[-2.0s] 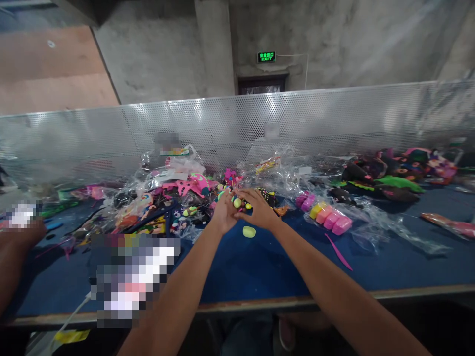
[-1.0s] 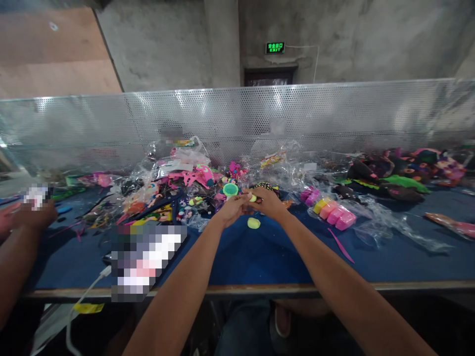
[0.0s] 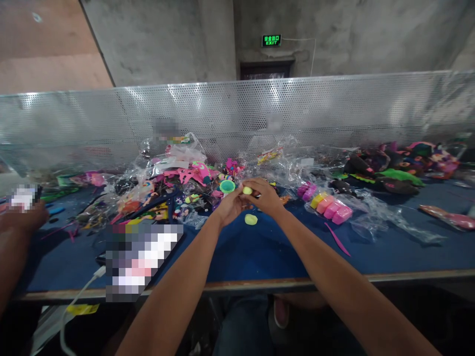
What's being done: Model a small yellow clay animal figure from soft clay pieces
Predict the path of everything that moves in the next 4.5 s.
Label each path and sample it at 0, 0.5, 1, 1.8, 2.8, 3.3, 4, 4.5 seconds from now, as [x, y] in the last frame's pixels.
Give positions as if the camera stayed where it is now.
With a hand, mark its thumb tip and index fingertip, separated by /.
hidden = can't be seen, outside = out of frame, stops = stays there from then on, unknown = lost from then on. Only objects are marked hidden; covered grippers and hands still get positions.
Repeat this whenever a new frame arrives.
small yellow clay ball: [247, 191] [248, 191] [247, 189] [245, 188] [258, 186] [252, 194] [248, 194] [248, 196]
oval yellow clay piece: [251, 219] [251, 219] [251, 219] [251, 219] [251, 206] [248, 202] [242, 199] [243, 200]
left hand: [245, 187]/[251, 192] [247, 189]/[250, 192] [242, 183]/[248, 188] [242, 184]/[249, 189] [253, 211]/[254, 208] [250, 202]/[251, 201] [243, 194]/[245, 199] [244, 194]/[245, 198]
right hand: [244, 194]/[239, 184] [245, 194]/[238, 181] [244, 193]/[239, 180] [242, 195]/[240, 182] [258, 187]/[255, 182] [253, 194]/[249, 189] [251, 196]/[246, 190] [250, 198]/[245, 193]

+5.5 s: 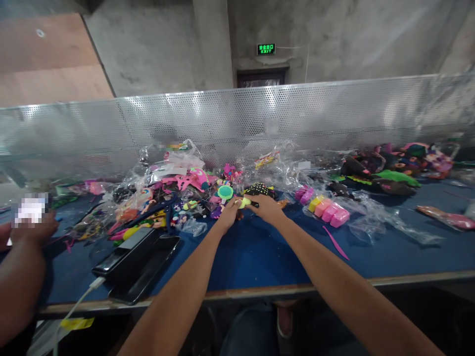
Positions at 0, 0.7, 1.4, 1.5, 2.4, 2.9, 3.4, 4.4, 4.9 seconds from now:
left hand: [243, 200]/[244, 201] [242, 199]/[244, 197] [249, 201]/[246, 190] [245, 197]/[243, 189] [242, 193]/[248, 196] [246, 197]/[245, 192] [243, 196]/[246, 192] stops

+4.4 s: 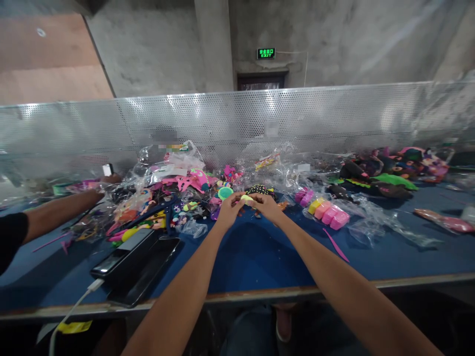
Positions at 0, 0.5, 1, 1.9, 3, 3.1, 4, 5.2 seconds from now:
small yellow clay ball: [249, 199] [251, 204] [250, 201] [252, 203] [251, 198] [251, 198] [250, 200] [239, 218]
oval yellow clay piece: [244, 198] [245, 201] [245, 199] [247, 201] [243, 197] [243, 197] [241, 201] [236, 212]
left hand: [246, 200]/[246, 194] [251, 205]/[249, 196] [246, 201]/[247, 193] [245, 199]/[244, 198] [245, 200]/[243, 192] [245, 200]/[243, 192] [247, 206]/[243, 194] [237, 205]/[242, 201]
right hand: [247, 201]/[244, 198] [247, 199]/[246, 203] [247, 202]/[243, 198] [246, 206]/[244, 195] [251, 197]/[247, 194] [251, 197]/[247, 194] [248, 204]/[246, 196] [254, 218]/[243, 203]

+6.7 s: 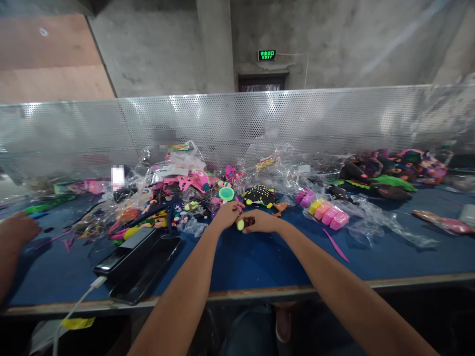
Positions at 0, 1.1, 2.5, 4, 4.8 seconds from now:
left hand: [239, 210]/[246, 207] [224, 204]/[226, 201] [223, 209]/[225, 203] [247, 203]/[245, 204] [233, 191]/[233, 196]
right hand: [244, 233]/[236, 225] [258, 204]/[254, 200] [256, 208]/[252, 205] [255, 199]/[249, 194] [272, 192]/[273, 180]

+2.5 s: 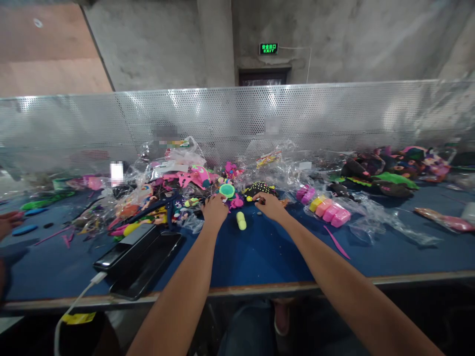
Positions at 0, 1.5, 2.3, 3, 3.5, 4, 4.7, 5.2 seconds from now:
left hand: [223, 205]/[225, 199] [248, 199]/[246, 201] [233, 188]/[234, 193] [234, 189]/[235, 193] [234, 190]/[235, 194] [233, 189]/[234, 193] [227, 202]/[232, 195] [240, 200]/[244, 191]
right hand: [257, 204]/[253, 201] [256, 195]/[250, 190] [273, 189]/[274, 176] unknown

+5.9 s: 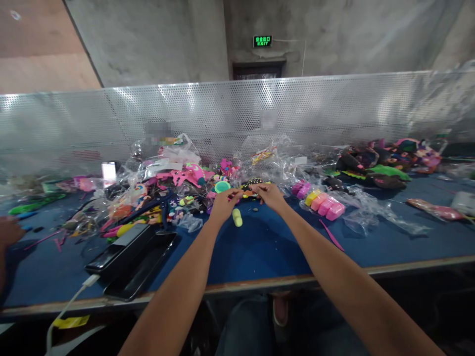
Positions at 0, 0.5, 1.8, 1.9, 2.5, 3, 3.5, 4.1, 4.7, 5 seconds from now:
left hand: [242, 193]/[244, 193] [239, 197]/[235, 197] [237, 186]/[236, 185] [235, 185]/[235, 185] [247, 199]/[245, 196] [245, 192]/[239, 193] [245, 192]/[246, 188] [248, 199]/[246, 193] stops
right hand: [252, 188]/[248, 189] [275, 194]/[279, 189] [256, 185]/[255, 187] [258, 184]/[257, 185] [245, 194]/[246, 195] [245, 195]/[243, 194] [246, 193]/[243, 186] [246, 193]/[244, 191] [243, 197]/[239, 191] [243, 195]/[240, 200]

